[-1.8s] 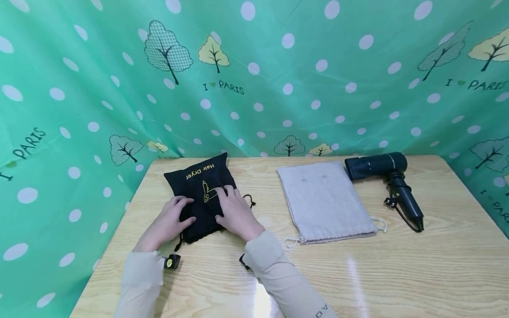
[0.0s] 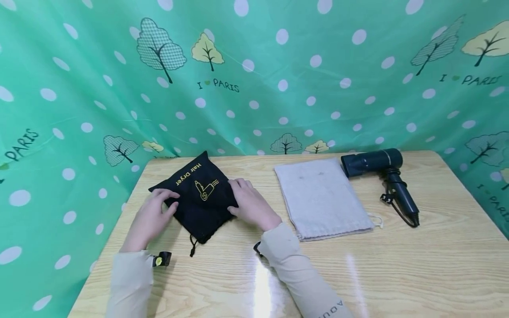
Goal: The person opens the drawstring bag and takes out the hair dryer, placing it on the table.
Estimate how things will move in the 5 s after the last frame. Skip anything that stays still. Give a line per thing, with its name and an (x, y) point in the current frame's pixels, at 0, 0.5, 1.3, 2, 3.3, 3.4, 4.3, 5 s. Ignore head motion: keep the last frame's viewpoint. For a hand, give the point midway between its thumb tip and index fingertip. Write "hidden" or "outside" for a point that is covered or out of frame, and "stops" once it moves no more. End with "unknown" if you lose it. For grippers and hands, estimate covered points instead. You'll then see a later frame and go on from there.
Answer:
left hand: (172, 201) (158, 190) (155, 191) (156, 192) (152, 198) (152, 198) (152, 199) (157, 195)
right hand: (224, 195) (239, 202) (242, 200) (233, 207) (238, 205) (239, 205) (246, 201) (244, 196)

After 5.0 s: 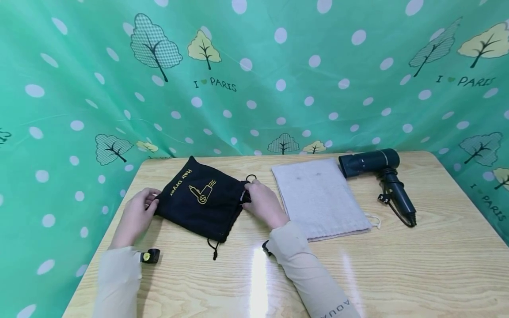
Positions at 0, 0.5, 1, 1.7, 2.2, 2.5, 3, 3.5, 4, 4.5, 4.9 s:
right hand: (241, 197) (246, 197) (253, 197) (249, 198) (245, 196) (242, 197) (242, 197) (244, 195) (251, 196) (256, 196) (258, 196)

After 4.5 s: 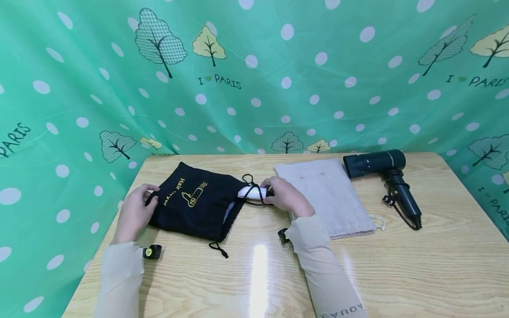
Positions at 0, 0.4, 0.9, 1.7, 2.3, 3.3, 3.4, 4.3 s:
white hair dryer: (249, 193) (250, 193) (249, 193) (247, 193) (247, 195) (232, 196) stops
left hand: (151, 193) (150, 193) (157, 188) (162, 189) (158, 189) (151, 191) (155, 190) (180, 198)
right hand: (259, 195) (261, 195) (248, 195) (246, 193) (249, 195) (256, 198) (253, 197) (245, 195)

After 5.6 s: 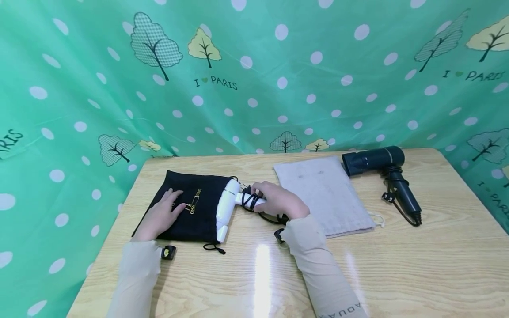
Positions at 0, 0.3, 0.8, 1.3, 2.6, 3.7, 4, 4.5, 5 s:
black drawstring bag: (185, 206) (186, 206) (186, 206) (186, 206) (182, 206) (178, 207) stops
white hair dryer: (233, 201) (233, 201) (235, 201) (238, 201) (243, 200) (249, 191) (253, 188) (256, 185) (258, 181)
left hand: (179, 199) (179, 199) (179, 199) (179, 199) (188, 202) (185, 205) (184, 206) stops
right hand: (249, 204) (250, 205) (253, 207) (258, 209) (260, 206) (267, 202) (269, 200) (271, 198) (272, 195)

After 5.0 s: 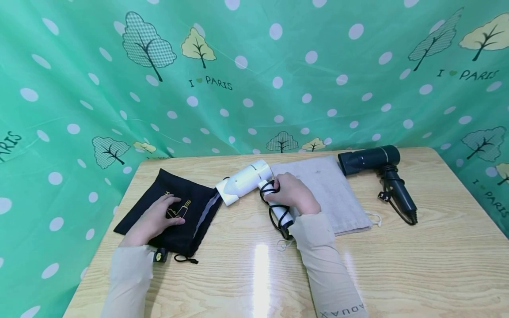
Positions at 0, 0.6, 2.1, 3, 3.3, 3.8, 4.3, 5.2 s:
black drawstring bag: (170, 211) (170, 211) (175, 209) (177, 209) (178, 208) (186, 208) (190, 206) (197, 205)
white hair dryer: (254, 182) (254, 181) (261, 175) (262, 176) (264, 174) stops
left hand: (178, 211) (193, 203) (202, 215) (201, 215) (201, 213) (205, 216) (201, 205) (205, 218)
right hand: (268, 196) (263, 187) (268, 183) (268, 183) stops

